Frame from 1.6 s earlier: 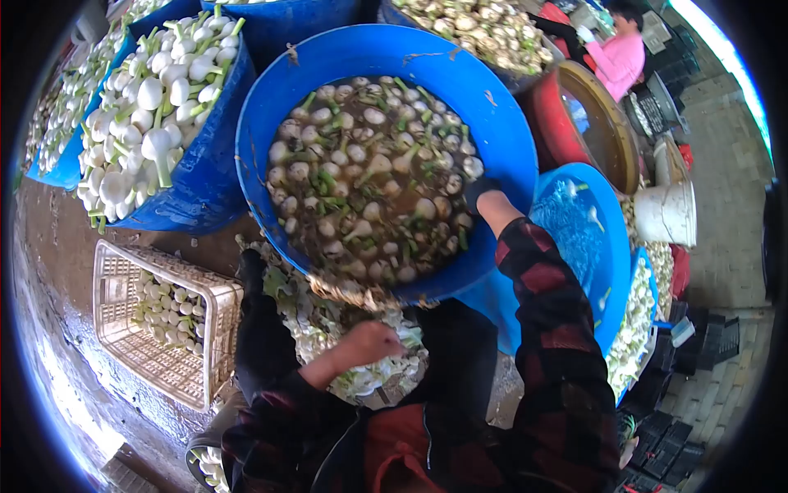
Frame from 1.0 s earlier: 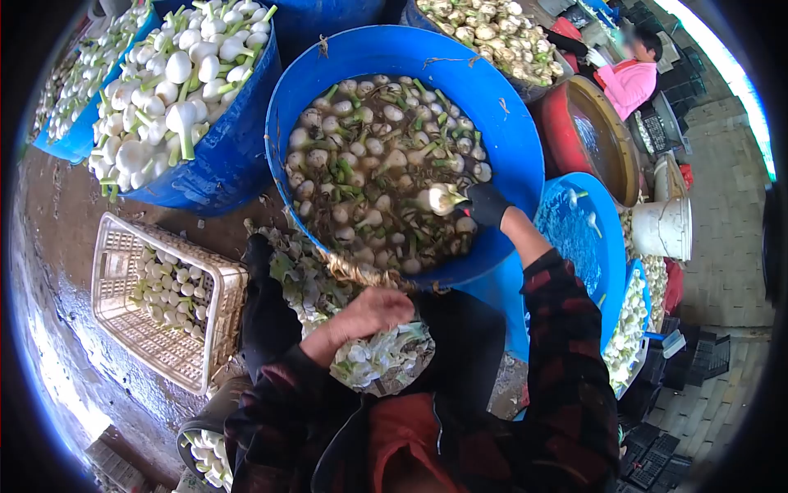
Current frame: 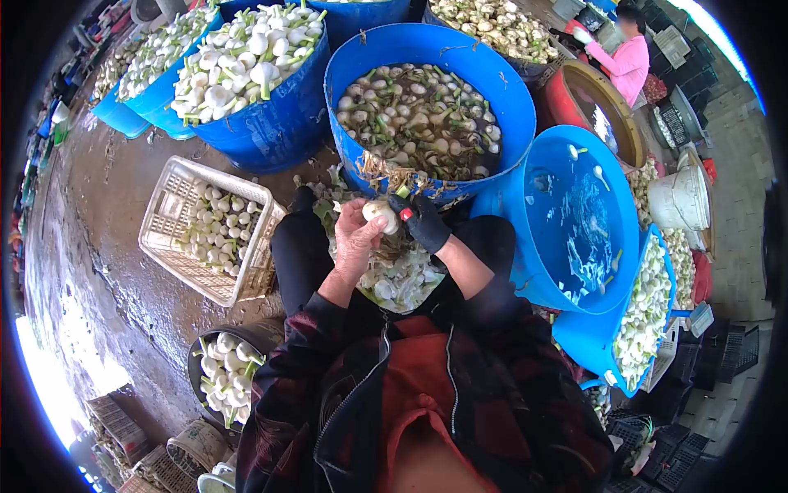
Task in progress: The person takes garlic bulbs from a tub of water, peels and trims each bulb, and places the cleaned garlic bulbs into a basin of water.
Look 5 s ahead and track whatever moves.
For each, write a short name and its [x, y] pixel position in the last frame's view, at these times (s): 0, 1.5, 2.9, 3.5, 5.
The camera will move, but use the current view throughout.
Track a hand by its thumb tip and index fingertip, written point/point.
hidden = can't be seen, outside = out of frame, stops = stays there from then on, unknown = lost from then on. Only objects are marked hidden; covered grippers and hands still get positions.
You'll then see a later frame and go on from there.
small red-handled knife: [403, 212] [415, 222] [446, 283] [376, 278] [461, 144]
garlic bulb with green stem: [379, 217] [368, 230] [342, 230] [348, 229] hidden
left hand: [381, 216]/[368, 203] [370, 240]/[371, 214] [322, 215]/[340, 210] [329, 213]/[349, 207] [395, 203]/[395, 202]
right hand: [395, 209]/[393, 207] [412, 212]/[416, 194] [414, 272]/[402, 267] [377, 287]/[368, 277] [451, 143]/[454, 132]

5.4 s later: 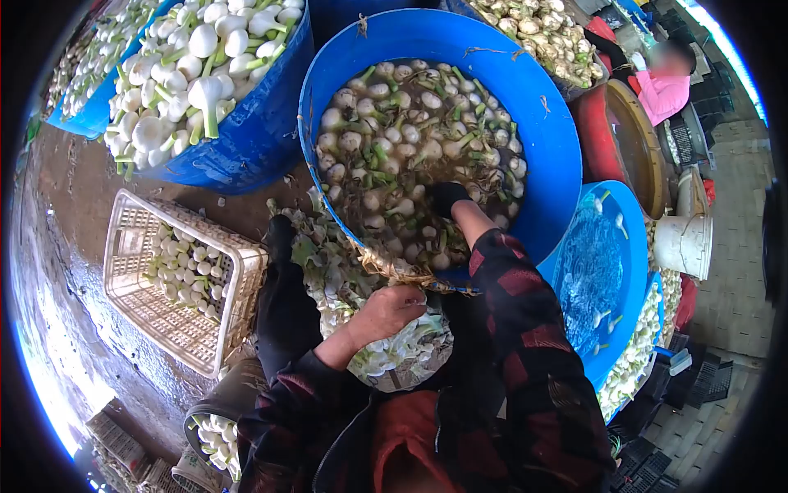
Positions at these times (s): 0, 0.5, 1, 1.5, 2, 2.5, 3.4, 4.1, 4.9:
small red-handled knife: [490, 233] [477, 239] [409, 324] [418, 377] [421, 394] [429, 384] [449, 321] [405, 416] [398, 417]
garlic bulb with green stem: hidden [426, 263] [386, 350] [384, 380] [382, 390] [386, 389] [388, 424] [371, 426] [356, 362]
left hand: [422, 311]/[421, 301] [386, 317]/[400, 280] [407, 382]/[379, 359] [382, 403]/[380, 371] [388, 406]/[393, 371] [403, 404]/[376, 372] [380, 430]/[384, 414] [344, 412]/[366, 415] [330, 359]/[341, 352]
right hand: [434, 200]/[432, 194] [461, 217]/[452, 218] [398, 324]/[397, 317] [405, 377]/[402, 367] [409, 392]/[407, 373] [417, 381]/[417, 364] [443, 321]/[448, 310] [397, 411]/[382, 401] [389, 407]/[402, 378]

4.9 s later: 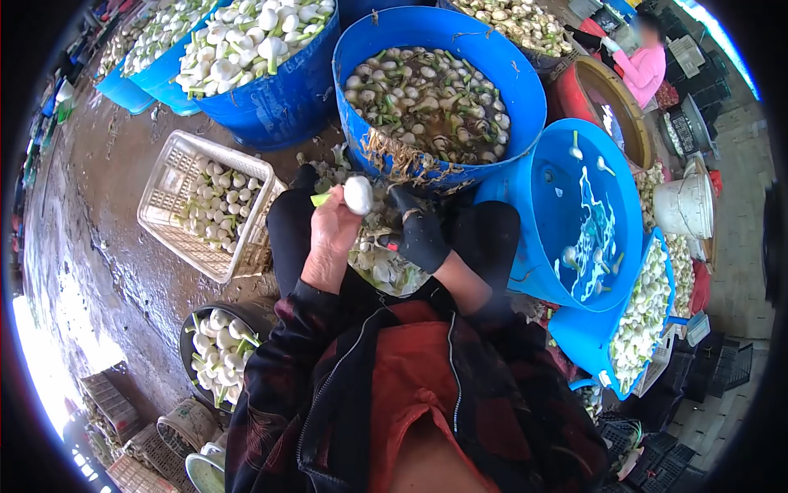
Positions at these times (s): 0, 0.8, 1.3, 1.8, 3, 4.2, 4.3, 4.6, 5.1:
small red-handled knife: [388, 244] [527, 213] hidden hidden [439, 235] [437, 244] [438, 248] [432, 255] [429, 246]
left hand: [336, 187]/[346, 183] [423, 211]/[415, 195] [416, 256]/[405, 242] [406, 264]/[401, 248] [393, 238]/[394, 228] [341, 275]/[349, 279] [344, 281]/[351, 285] [348, 313]/[357, 304] [310, 291]/[306, 292]
right hand: [380, 234]/[390, 188] [523, 210]/[533, 191] [400, 265]/[401, 248] [401, 267]/[351, 264] [448, 223]/[450, 219] [432, 244]/[424, 224] [435, 247]/[422, 228] [427, 254]/[417, 238] [415, 245]/[412, 233]

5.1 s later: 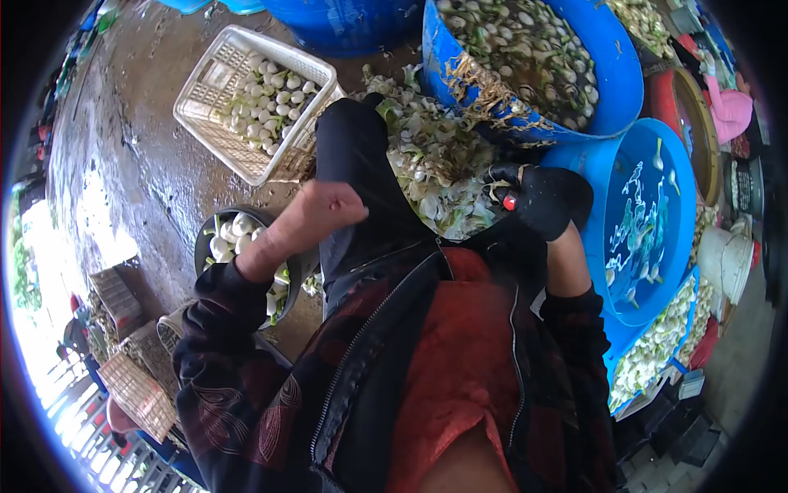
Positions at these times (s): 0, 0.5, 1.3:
small red-handled knife: [506, 200] [486, 185] [499, 56]
left hand: [360, 217]/[355, 215] [363, 194]/[367, 201] [585, 224]/[578, 219]
right hand: [492, 194]/[490, 178] [467, 179]/[465, 159] [502, 55]/[510, 51]

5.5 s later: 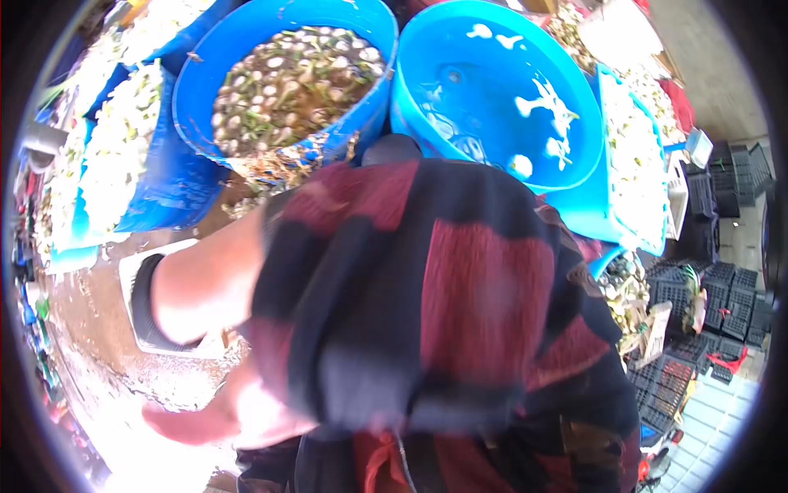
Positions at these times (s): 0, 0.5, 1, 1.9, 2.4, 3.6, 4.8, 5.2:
small red-handled knife: hidden [226, 265] [268, 106] [216, 118] [246, 149] [255, 117] [258, 185] [255, 226]
garlic bulb with green stem: hidden hidden hidden [206, 139] [223, 159] [205, 154] [202, 166] [196, 177]
left hand: [178, 331]/[390, 202] [312, 318]/[331, 245] [244, 137]/[246, 130] [208, 138]/[206, 132] [225, 163]/[210, 151] [204, 155]/[212, 140] [186, 158]/[197, 153] [177, 170]/[186, 167]

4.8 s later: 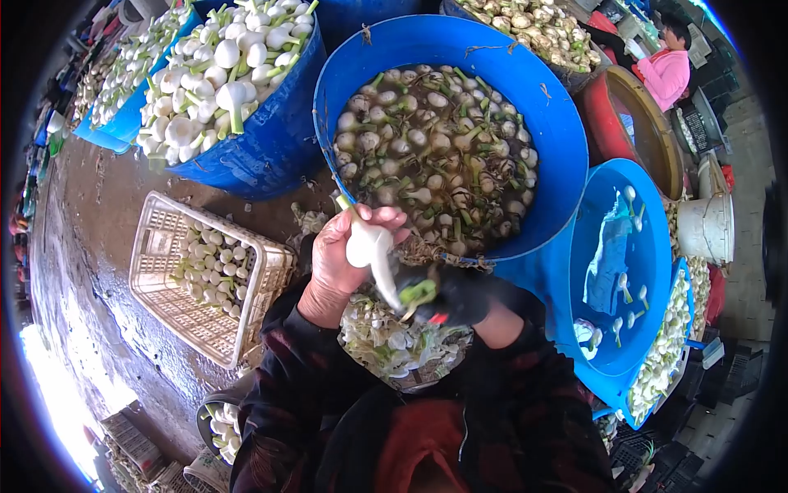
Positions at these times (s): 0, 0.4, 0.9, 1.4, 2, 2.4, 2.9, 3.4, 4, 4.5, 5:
small red-handled knife: [435, 318] [384, 331] [370, 332] [447, 267] [575, 224] [525, 196] [444, 157] [430, 219] [431, 231] [421, 216] [423, 241]
garlic bulb with green stem: [367, 243] [344, 242] [333, 241] [419, 253] hidden hidden hidden hidden hidden hidden hidden
garlic bulb with long stem: hidden hidden hidden hidden hidden hidden [409, 173] [395, 216] [375, 201] [394, 218] [371, 210]
left hand: [344, 211]/[366, 217] [315, 207]/[336, 218] [298, 203]/[320, 224] [336, 215]/[389, 204] [337, 194]/[372, 204] [359, 187]/[381, 193] [376, 195]/[372, 180] [400, 230]/[380, 197] [391, 218]/[364, 187] [407, 239]/[384, 202] [336, 192]/[371, 194]
right hand: [413, 312]/[398, 296] [376, 322]/[365, 288] [370, 325]/[361, 307] [431, 257]/[420, 231] [573, 220]/[578, 212] [421, 153]/[419, 147] [429, 151]/[421, 136] [417, 213]/[415, 197] [417, 218]/[418, 208] [413, 213]/[414, 209] [406, 230]/[403, 210]

